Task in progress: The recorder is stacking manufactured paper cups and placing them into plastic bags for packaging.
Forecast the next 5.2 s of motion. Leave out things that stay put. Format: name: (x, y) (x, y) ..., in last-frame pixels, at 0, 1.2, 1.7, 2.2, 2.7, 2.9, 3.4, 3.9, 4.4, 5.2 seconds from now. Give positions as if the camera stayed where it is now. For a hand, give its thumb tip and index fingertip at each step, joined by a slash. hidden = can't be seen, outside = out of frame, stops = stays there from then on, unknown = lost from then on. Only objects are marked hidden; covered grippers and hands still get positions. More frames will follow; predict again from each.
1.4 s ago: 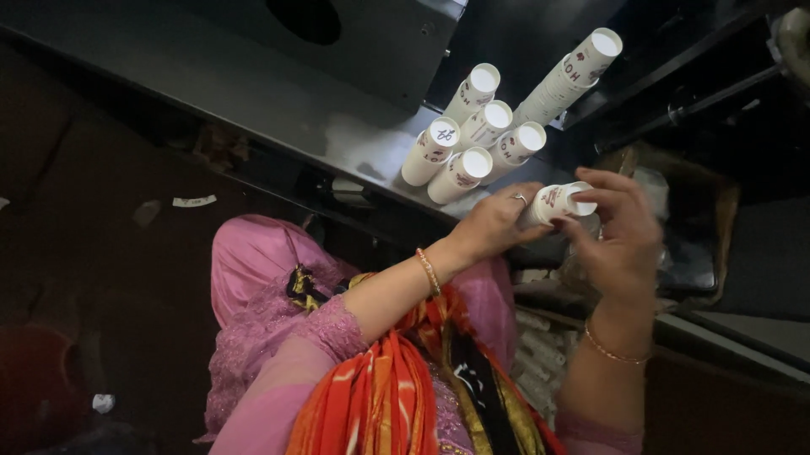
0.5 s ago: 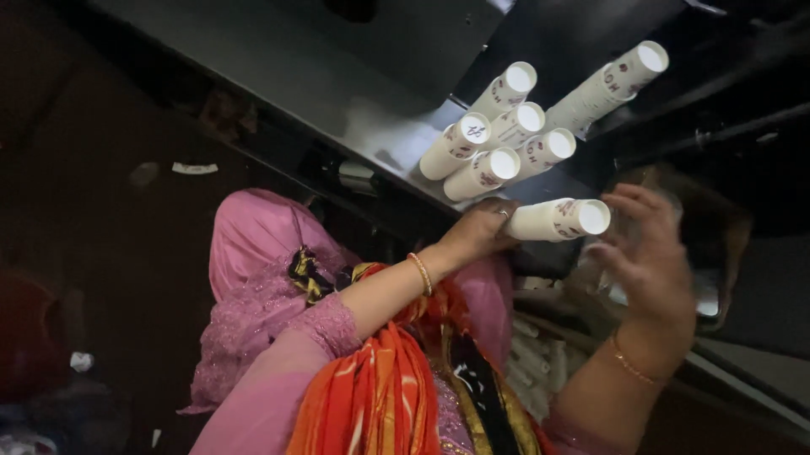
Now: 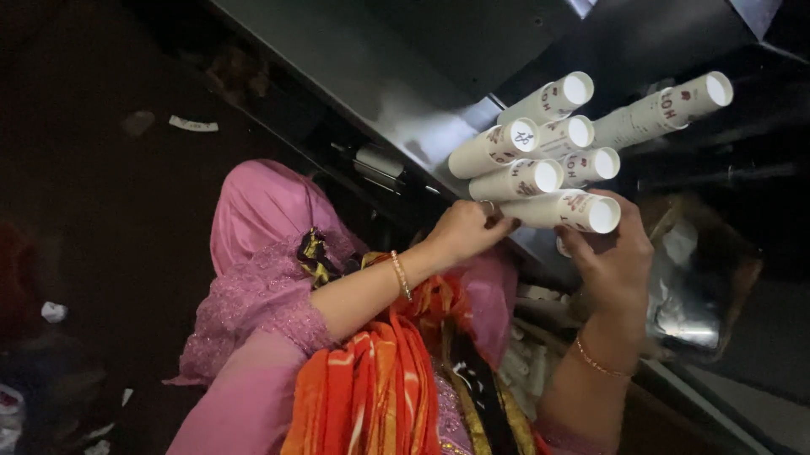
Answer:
stack of white printed paper cups: (557, 211) (537, 209) (593, 202) (597, 175) stops
tall stack of white printed paper cups: (658, 114) (658, 114) (731, 112) (662, 196) (637, 210) (636, 213) (639, 226) (585, 220) (639, 223) (587, 220)
short stack of white printed paper cups: (566, 245) (566, 245) (566, 245) (566, 245) hidden hidden hidden (655, 242) (619, 246) (667, 247)
left hand: (516, 222)/(500, 224) (530, 222)/(514, 229) (554, 219)/(536, 214) (563, 215)/(540, 215) (618, 244)/(625, 199) (619, 247)/(624, 197) (611, 252)/(619, 204) (590, 250)/(607, 204) stops
right hand: (559, 229)/(591, 194) (588, 221)/(627, 204) (795, 116)/outside (718, 184)/(770, 168) (651, 226)/(707, 204) (640, 229)/(690, 207) (655, 248)/(708, 232) (625, 241)/(668, 227) (673, 249)/(737, 228) (634, 247)/(680, 235)

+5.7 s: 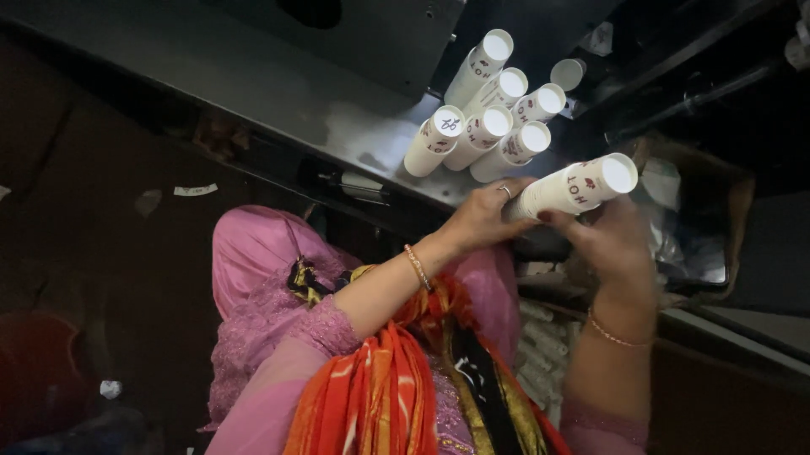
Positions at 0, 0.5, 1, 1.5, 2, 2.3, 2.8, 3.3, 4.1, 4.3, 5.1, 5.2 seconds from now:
tall stack of white printed paper cups: (572, 188) (617, 194) (618, 192) (579, 205) (566, 203) (595, 201) (596, 198) (590, 205) (611, 202) (597, 216) (594, 231) (605, 232)
short stack of white printed paper cups: (602, 197) (592, 198) (578, 198) stops
left hand: (536, 222)/(536, 179) (533, 222)/(530, 179) (529, 223)/(525, 180) (530, 226)/(528, 184) (530, 229)/(528, 188) (528, 229)/(526, 187) (526, 230)/(521, 188) (528, 233)/(525, 191) (514, 237)/(516, 201) (513, 238)/(518, 204) (523, 257)/(520, 218) (522, 258)/(519, 217)
right hand: (549, 213)/(573, 174) (584, 205)/(630, 168) (603, 207)/(635, 181) (552, 220)/(586, 182) (551, 221)/(578, 184) (571, 216)/(608, 184) (584, 210)/(616, 188) (557, 218)/(588, 184) (599, 211)/(640, 187) (595, 233)/(608, 191) (563, 242)/(587, 212) (577, 236)/(599, 214)

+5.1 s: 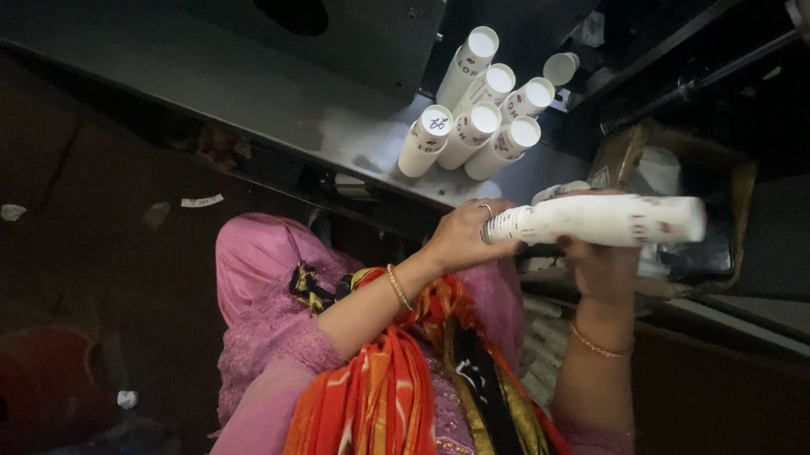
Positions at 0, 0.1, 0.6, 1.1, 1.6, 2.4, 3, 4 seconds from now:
tall stack of white printed paper cups: (589, 220) (599, 221) (594, 192) (584, 214) (590, 223) (591, 208) (595, 212) (630, 210)
left hand: (517, 249)/(514, 209) (517, 249)/(514, 208) (507, 232)/(502, 187) (513, 240)/(519, 189) (512, 241)/(519, 198) (494, 201)/(501, 201) (513, 242)/(514, 200) (494, 206)/(516, 218)
right hand: (557, 233)/(581, 201) (571, 226)/(593, 204) (583, 203)/(624, 170) (554, 229)/(575, 193) (572, 225)/(592, 202) (590, 208)/(593, 197) (543, 230)/(566, 199) (596, 222)/(610, 200)

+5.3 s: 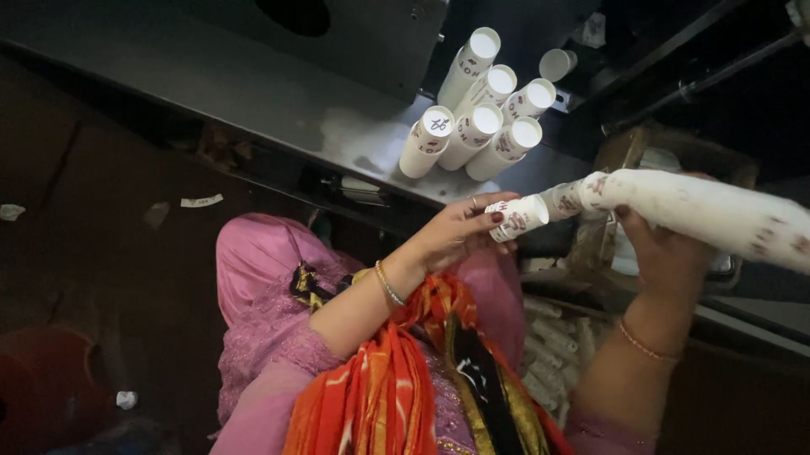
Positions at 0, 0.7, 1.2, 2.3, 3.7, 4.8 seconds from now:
tall stack of white printed paper cups: (671, 205) (634, 248) (659, 249) (520, 183) (543, 189) (534, 197)
left hand: (498, 215)/(519, 198) (497, 206)/(519, 218) (513, 234)/(522, 232) (496, 219)/(490, 174) (523, 216)/(516, 176) (508, 224)/(507, 183)
right hand: (622, 203)/(669, 186) (554, 249)/(593, 210) (583, 206)/(620, 174) (486, 208)/(504, 183) (538, 209)/(582, 169) (511, 217)/(534, 184)

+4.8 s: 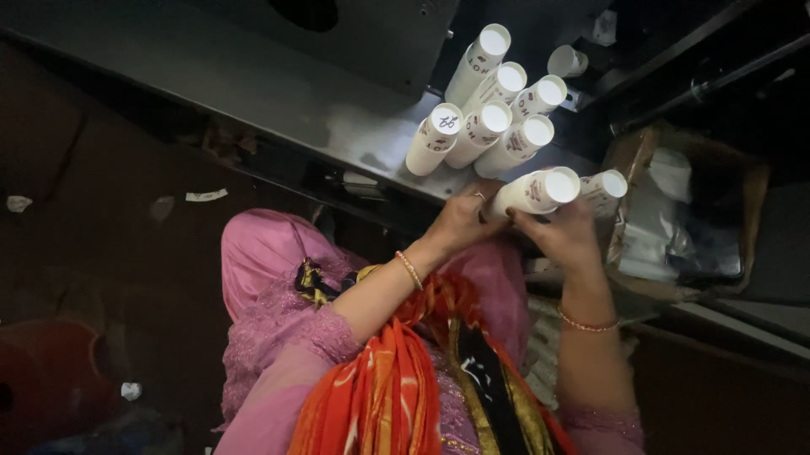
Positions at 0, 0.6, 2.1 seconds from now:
tall stack of white printed paper cups: (534, 193) (508, 195) (471, 173)
left hand: (507, 220)/(507, 180) (508, 214)/(498, 178) (436, 199)/(433, 198)
right hand: (510, 213)/(534, 181) (612, 193)/(661, 165) (474, 184)/(487, 143)

